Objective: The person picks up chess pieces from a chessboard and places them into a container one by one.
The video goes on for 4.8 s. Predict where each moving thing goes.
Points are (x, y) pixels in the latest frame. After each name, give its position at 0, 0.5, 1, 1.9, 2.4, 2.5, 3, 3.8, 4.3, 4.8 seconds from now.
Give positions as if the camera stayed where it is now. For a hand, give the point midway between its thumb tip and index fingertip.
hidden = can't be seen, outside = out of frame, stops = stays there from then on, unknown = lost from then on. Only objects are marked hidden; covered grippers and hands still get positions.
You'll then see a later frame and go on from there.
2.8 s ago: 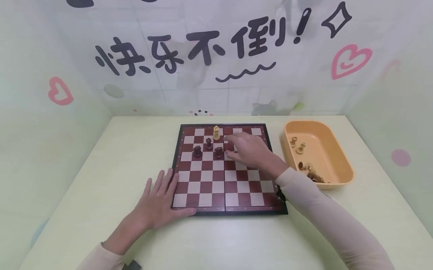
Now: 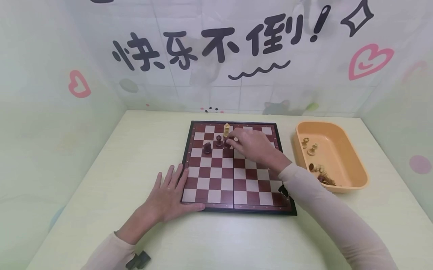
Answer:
dark brown chess knight: (227, 143) (232, 143) (238, 145) (253, 145) (265, 146) (267, 149) (273, 154) (297, 146) (317, 149) (324, 154)
right hand: (221, 141) (225, 143) (231, 144) (247, 144) (258, 144) (261, 145) (268, 151) (293, 146) (312, 146) (319, 150)

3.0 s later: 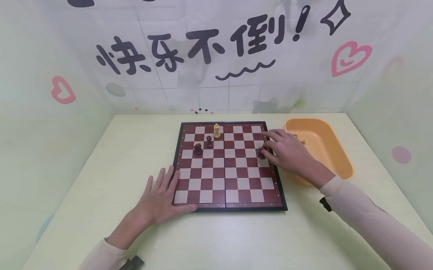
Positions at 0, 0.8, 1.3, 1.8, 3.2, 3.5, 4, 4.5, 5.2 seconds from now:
dark brown chess knight: (261, 152) (284, 143) (303, 146) (311, 150) hidden hidden (316, 151) stops
right hand: (257, 150) (280, 143) (299, 143) (306, 146) (293, 140) (283, 139) (264, 138) (248, 136) (233, 128)

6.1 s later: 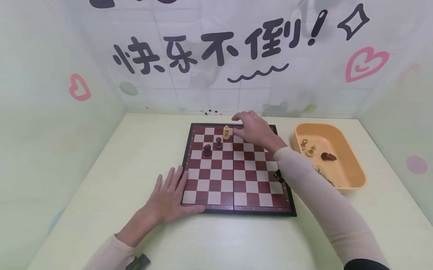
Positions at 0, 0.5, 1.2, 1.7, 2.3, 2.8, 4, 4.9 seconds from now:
cream chess piece: (226, 133) (226, 133) (226, 133) (226, 133) (226, 134) (227, 134) (232, 129) (244, 129)
right hand: (227, 125) (221, 129) (219, 130) (219, 130) (219, 130) (219, 131) (226, 126) (236, 129)

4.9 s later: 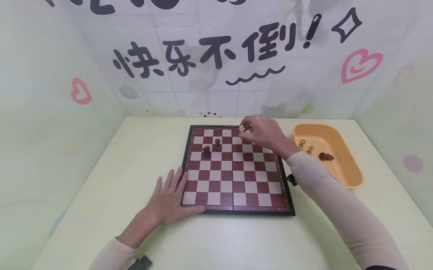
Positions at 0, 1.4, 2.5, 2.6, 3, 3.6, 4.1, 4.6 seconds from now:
cream chess piece: (242, 130) (268, 140) (304, 139) (308, 139) (317, 146) (317, 156) stops
right hand: (235, 131) (261, 139) (295, 137) (300, 137) (309, 142) (310, 151) (310, 154) (308, 155)

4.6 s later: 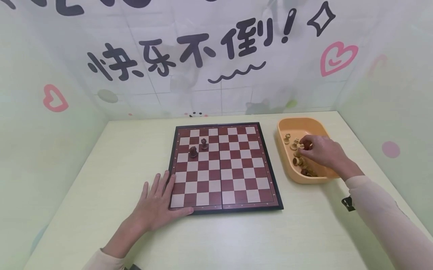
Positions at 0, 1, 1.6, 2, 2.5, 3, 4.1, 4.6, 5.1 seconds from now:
right hand: (293, 149) (290, 139) (281, 132) (271, 131) (259, 125) (243, 117) (206, 132) (198, 139) (196, 143)

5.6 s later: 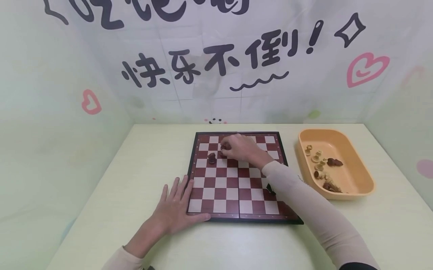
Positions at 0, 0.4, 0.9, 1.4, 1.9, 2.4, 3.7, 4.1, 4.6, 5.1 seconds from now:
dark brown chess pawn: (223, 152) (222, 152) (223, 152) (225, 143) (237, 138) (248, 137) (288, 142) (299, 140) (311, 144) (318, 147)
right hand: (215, 148) (215, 148) (215, 148) (218, 138) (230, 136) (241, 134) (280, 140) (292, 139) (303, 141) (311, 144)

